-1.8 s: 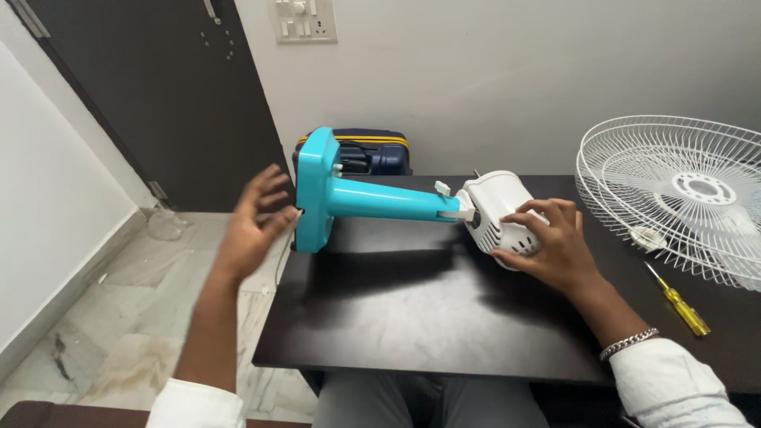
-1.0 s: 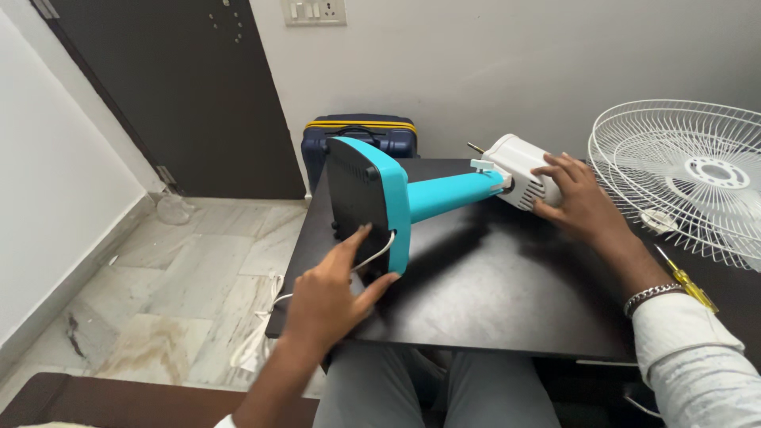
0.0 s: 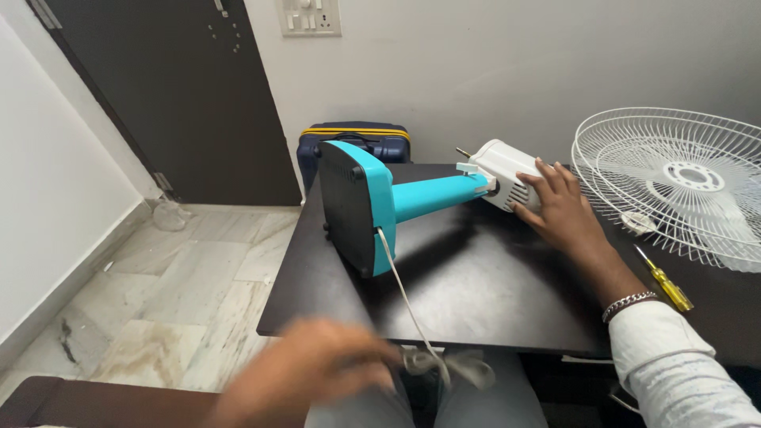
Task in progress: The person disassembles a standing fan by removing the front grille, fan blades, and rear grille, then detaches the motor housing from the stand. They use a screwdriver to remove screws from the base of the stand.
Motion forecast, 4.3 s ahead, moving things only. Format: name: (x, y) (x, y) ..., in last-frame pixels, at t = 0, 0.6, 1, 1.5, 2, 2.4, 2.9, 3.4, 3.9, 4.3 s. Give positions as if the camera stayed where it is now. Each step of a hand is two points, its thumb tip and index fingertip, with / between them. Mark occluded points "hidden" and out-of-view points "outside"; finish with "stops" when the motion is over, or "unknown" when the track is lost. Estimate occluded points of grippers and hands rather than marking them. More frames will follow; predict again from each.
teal fan stand with white motor: (398, 200) (395, 202) (394, 210) (374, 233) (442, 218) (435, 213) (433, 211) (422, 211) (430, 224) (433, 222)
bundled white power cord: (446, 365) (352, 368) (370, 397) (608, 339) (582, 252) (587, 243) (573, 246) stops
small black rubber foot: hidden hidden hidden hidden (371, 243) (364, 232) (357, 233) (344, 216) (349, 240) (351, 240)
left hand: (369, 378)/(382, 360) (334, 207)/(327, 160) (332, 220)/(332, 185) (337, 272)/(322, 234) (421, 279)/(388, 236) (409, 274)/(386, 229) (386, 272)/(382, 212) (368, 245)/(381, 220) (377, 283)/(385, 239) (383, 284)/(391, 243)
right hand: (512, 211)/(522, 172) (411, 365)/(416, 302) (370, 401)/(373, 366) (591, 309)/(587, 312) (582, 180)/(575, 189) (542, 203)/(537, 184) (500, 221)/(513, 196) (488, 241)/(502, 215) (504, 251)/(514, 217) (556, 236)/(571, 223)

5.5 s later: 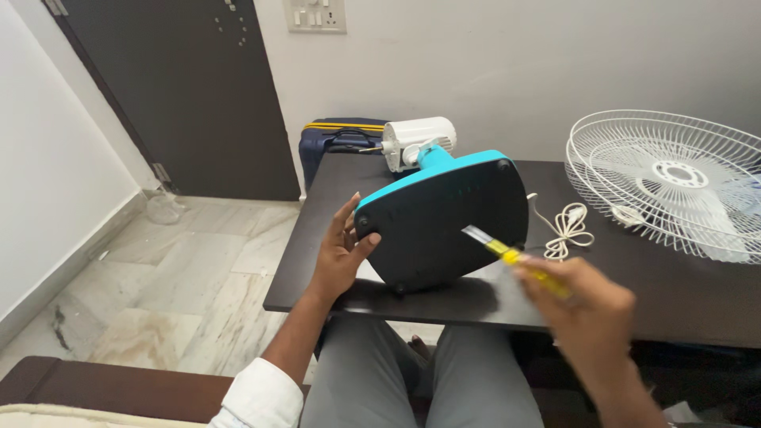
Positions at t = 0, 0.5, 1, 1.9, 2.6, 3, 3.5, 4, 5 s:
teal fan stand with white motor: (438, 207) (442, 205) (441, 197) (444, 197) (441, 201) (438, 200) (440, 199) (428, 216) (440, 84)
yellow screwdriver: (517, 259) (395, 264) (389, 257) (387, 258) (429, 243) (438, 226) (437, 217) (455, 188) (464, 94)
small black rubber foot: (363, 220) (364, 227) (365, 225) (366, 226) (364, 225) (358, 225) (357, 227) (343, 250) (355, 100)
left hand: (377, 239)/(358, 196) (373, 239)/(368, 217) (371, 230)/(371, 217) (374, 232)/(372, 217) (376, 237)/(361, 207) (375, 235)/(355, 200) (374, 237)/(356, 204) (368, 262)/(353, 232) (383, 124)/(367, 92)
right hand: (521, 276)/(528, 255) (392, 272)/(400, 264) (380, 262)/(390, 251) (375, 263)/(388, 257) (416, 252)/(427, 242) (425, 238)/(435, 229) (425, 231)/(436, 224) (445, 209)/(451, 200) (445, 114)/(458, 108)

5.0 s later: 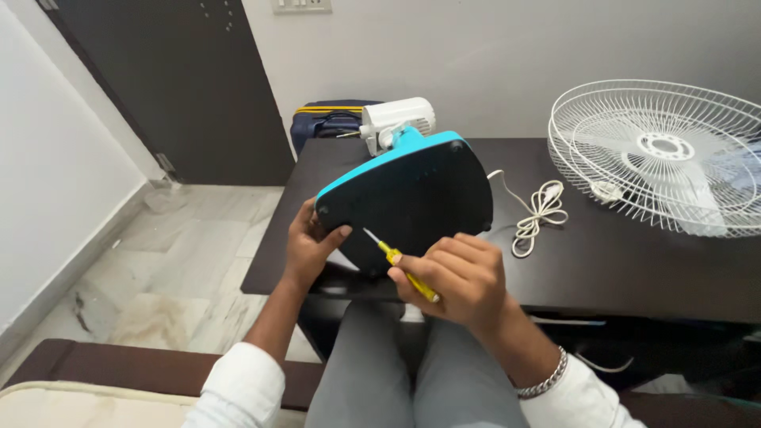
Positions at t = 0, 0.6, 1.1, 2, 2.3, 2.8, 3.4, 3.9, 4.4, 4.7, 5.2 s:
teal fan stand with white motor: (405, 193) (411, 207) (416, 264) (417, 283) (418, 286) (416, 292) stops
yellow screwdriver: (402, 265) (383, 289) (366, 340) (367, 368) (362, 376) (355, 382) (345, 382) (339, 368) (336, 369) (340, 389) (343, 369)
small black rubber foot: (323, 209) (335, 226) (343, 289) (341, 314) (341, 320) (343, 330) stops
left hand: (350, 231)/(335, 199) (355, 256)/(343, 223) (357, 307)/(337, 266) (346, 323)/(343, 308) (353, 328)/(344, 312) (350, 329)/(349, 319) (347, 326)/(348, 317) stops
right hand: (392, 266)/(403, 263) (368, 299)/(384, 293) (370, 343)/(384, 341) (353, 367)/(367, 365) (348, 371)/(365, 375) (337, 375)/(358, 378) (334, 407)/(336, 389) (332, 414)/(316, 397) (332, 418)/(326, 409) outside/(318, 421) (337, 421)/(329, 414)

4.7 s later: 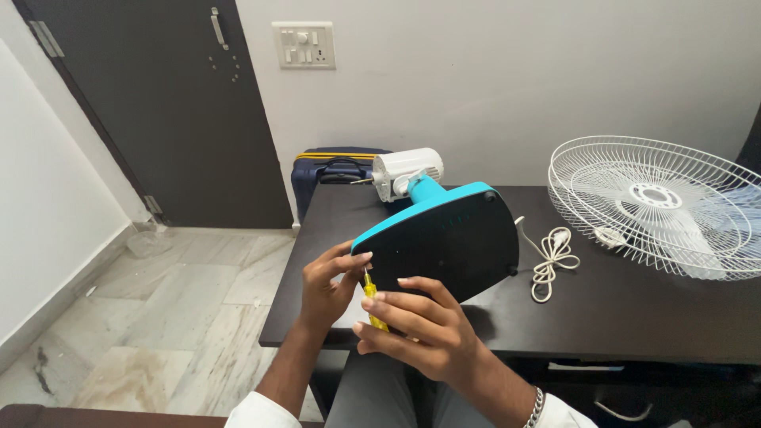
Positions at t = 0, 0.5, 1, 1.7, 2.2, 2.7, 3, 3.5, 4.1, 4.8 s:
yellow screwdriver: (375, 303) (375, 289) (375, 280) (379, 303) (383, 302) (380, 287) (381, 298) (379, 301) (386, 297) (381, 293)
right hand: (358, 346)/(358, 328) (371, 335)/(366, 325) (379, 325)/(375, 307) (365, 342)/(359, 329) (370, 334)/(366, 329) (376, 322)/(370, 318) (363, 338)/(364, 332) (361, 340)/(367, 332) (362, 328)/(370, 318) (369, 324)/(361, 327)

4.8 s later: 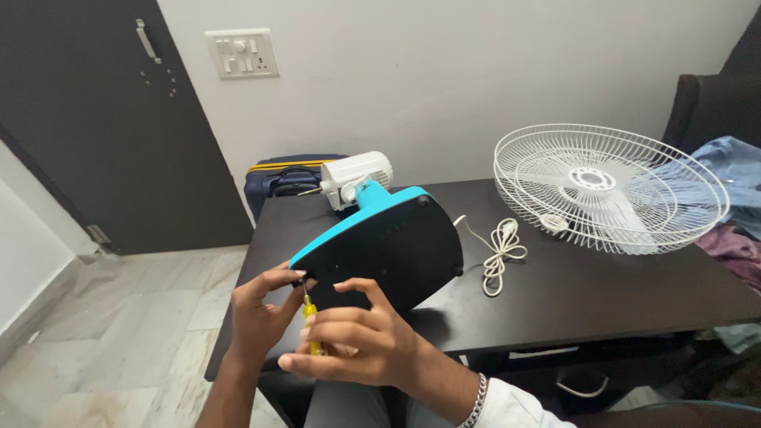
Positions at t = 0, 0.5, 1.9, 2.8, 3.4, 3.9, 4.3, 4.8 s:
yellow screwdriver: (312, 320) (351, 298) (328, 281) (340, 282) (348, 283) (451, 282) (569, 282) (610, 299)
small black rubber foot: (300, 282) (301, 283) (302, 283) (298, 282) (310, 290) (411, 283) (531, 270) (581, 291)
left hand: (310, 286)/(298, 274) (310, 289)/(299, 276) (301, 291)/(295, 279) (300, 287)/(294, 281) (299, 300)/(304, 289) (332, 270)/(331, 257) (464, 278)/(466, 266) (508, 291)/(511, 285)
right hand: (303, 354)/(290, 361) (337, 300)/(333, 279) (304, 292)/(303, 278) (308, 292)/(304, 277) (314, 300)/(307, 282) (418, 292)/(415, 278) (532, 281)/(534, 269) (587, 299)/(586, 287)

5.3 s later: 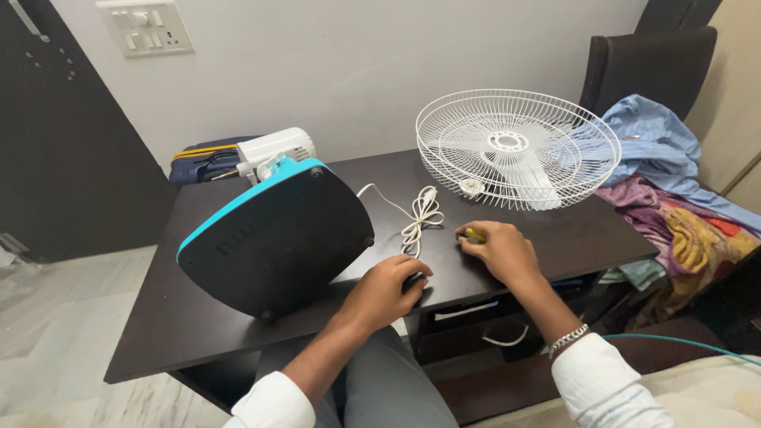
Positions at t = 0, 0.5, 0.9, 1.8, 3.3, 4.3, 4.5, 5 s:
teal fan stand with white motor: (277, 221) (277, 221) (277, 221) (275, 231) (266, 243) (261, 241) (261, 239) (261, 229)
yellow screwdriver: (476, 235) (471, 234) (482, 228) (384, 249) (333, 240) (324, 233) (323, 232) (323, 224)
left hand: (425, 283)/(428, 276) (421, 273)/(422, 264) (379, 286)/(380, 273) (211, 263)/(197, 229) (312, 200)/(312, 193) (312, 198)/(311, 198) (311, 199)/(308, 198) (311, 195)/(310, 189)
right hand: (460, 242)/(461, 231) (454, 244)/(457, 224) (461, 234)/(468, 218) (358, 248)/(371, 233) (315, 228)/(321, 222) (314, 249)/(314, 231) (310, 245)/(317, 236) (311, 233)/(321, 225)

